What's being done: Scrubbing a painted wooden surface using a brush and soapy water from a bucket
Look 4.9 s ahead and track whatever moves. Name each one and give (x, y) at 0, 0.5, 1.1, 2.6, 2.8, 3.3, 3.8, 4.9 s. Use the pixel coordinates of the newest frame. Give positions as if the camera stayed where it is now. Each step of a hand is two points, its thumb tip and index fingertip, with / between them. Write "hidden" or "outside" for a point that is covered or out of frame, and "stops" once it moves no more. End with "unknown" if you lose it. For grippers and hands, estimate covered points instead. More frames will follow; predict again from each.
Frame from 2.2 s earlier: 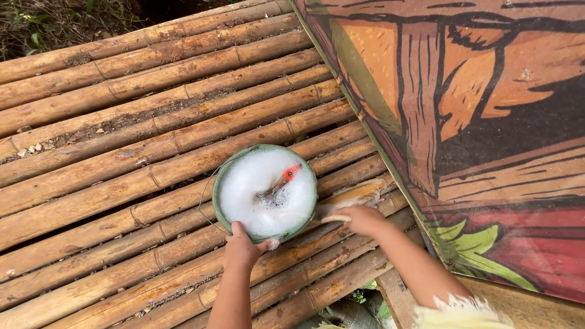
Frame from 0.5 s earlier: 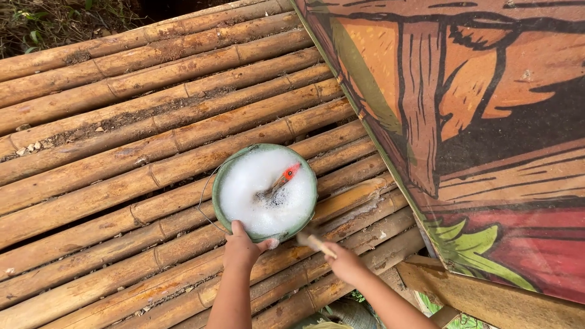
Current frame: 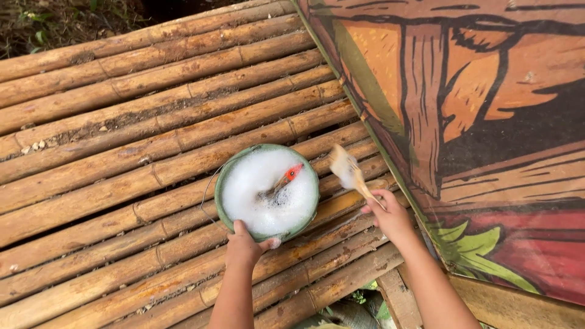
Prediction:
wooden-handled paintbrush: (355, 178) (284, 201) (355, 225) (331, 233) (383, 218) (368, 221) (334, 243) (332, 241)
right hand: (369, 201)/(367, 194) (301, 206)/(298, 207) (379, 238)/(371, 234) (351, 242)/(345, 236) (393, 236)/(399, 220) (380, 241)/(379, 232) (352, 256)/(342, 246) (339, 255)/(336, 253)

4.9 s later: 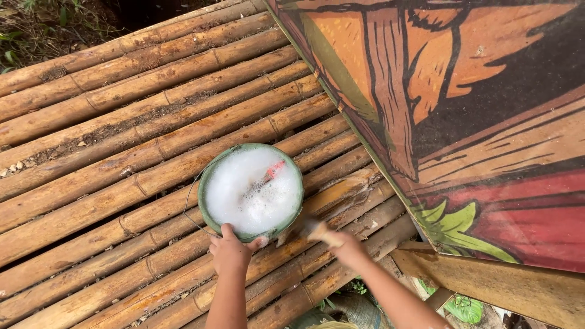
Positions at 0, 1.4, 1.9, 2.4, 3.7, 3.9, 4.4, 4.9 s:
wooden-handled paintbrush: (322, 233) (335, 224) (304, 241) (325, 227) (333, 191) (290, 178) (281, 201) (349, 207)
left hand: (260, 238)/(232, 231) (262, 236)/(209, 222) (262, 238)/(212, 220) (261, 237)/(227, 225) stops
right hand: (330, 246)/(327, 244) (346, 236)/(342, 236) (318, 254)/(312, 240) (334, 244)/(333, 241) (346, 215)/(344, 198) (312, 202)/(303, 184) (303, 217)/(295, 198) (367, 224)/(363, 215)

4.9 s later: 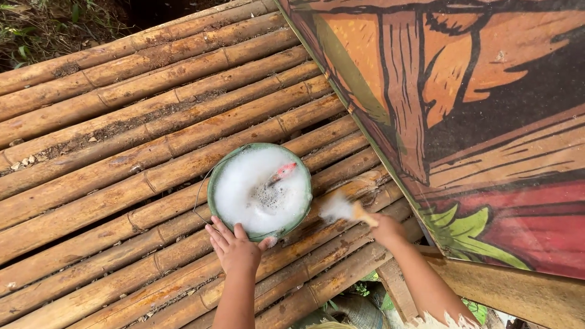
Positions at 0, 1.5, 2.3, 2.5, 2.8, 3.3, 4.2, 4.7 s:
wooden-handled paintbrush: (355, 212) (376, 197) (329, 224) (315, 238) (367, 201) (376, 206) (345, 226) (332, 236)
right hand: (373, 230)/(369, 220) (384, 215)/(382, 205) (328, 228)/(322, 220) (327, 247)/(319, 240) (374, 217)/(377, 200) (386, 213)/(383, 211) (355, 237)/(355, 242) (345, 250)/(342, 249)

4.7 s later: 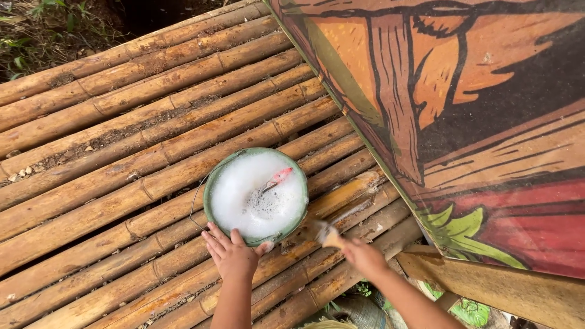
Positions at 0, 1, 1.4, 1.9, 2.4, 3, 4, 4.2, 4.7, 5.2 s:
wooden-handled paintbrush: (331, 238) (327, 237) (378, 203) (365, 206) (362, 212) (343, 229) (348, 221) (329, 238) (342, 227) (282, 206)
right hand: (343, 251)/(341, 250) (339, 250)/(340, 259) (387, 216)/(378, 214) (376, 219)/(373, 216) (374, 227)/(369, 226) (354, 240)/(350, 230) (358, 231)/(352, 244) (340, 250)/(341, 259) (351, 241)/(350, 228) (304, 217)/(294, 209)

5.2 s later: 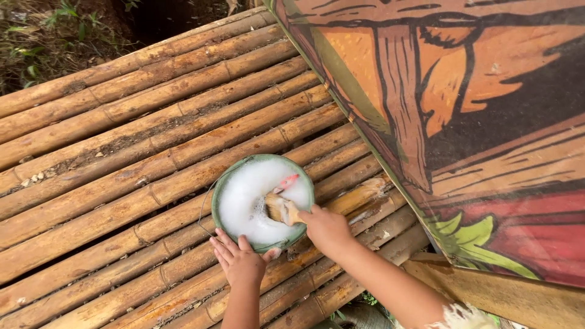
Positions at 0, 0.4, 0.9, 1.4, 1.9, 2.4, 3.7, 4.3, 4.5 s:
wooden-handled paintbrush: (289, 213) (291, 221) (344, 222) (331, 211) (331, 206) (326, 211) (322, 234) (331, 246) (348, 224)
right hand: (310, 225)/(301, 217) (313, 235)/(304, 221) (360, 233)/(355, 222) (344, 215)/(341, 215) (345, 214)/(341, 216) (340, 218)/(334, 209) (332, 243)/(332, 246) (340, 266)/(345, 267) (357, 234)/(359, 232)

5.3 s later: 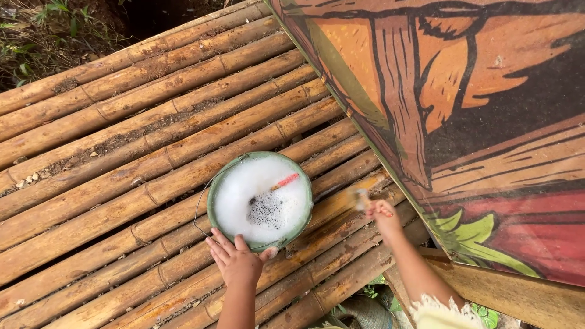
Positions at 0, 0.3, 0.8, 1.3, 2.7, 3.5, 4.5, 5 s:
wooden-handled paintbrush: (365, 203) (322, 232) (342, 226) (338, 228) (305, 244) (337, 198) (343, 203) (344, 196)
right hand: (374, 212)/(377, 214) (321, 256)/(331, 260) (344, 250)/(346, 252) (338, 249)/(342, 259) (319, 261)/(322, 264) (342, 213)/(355, 217) (350, 220)/(347, 228) (350, 216)/(352, 219)

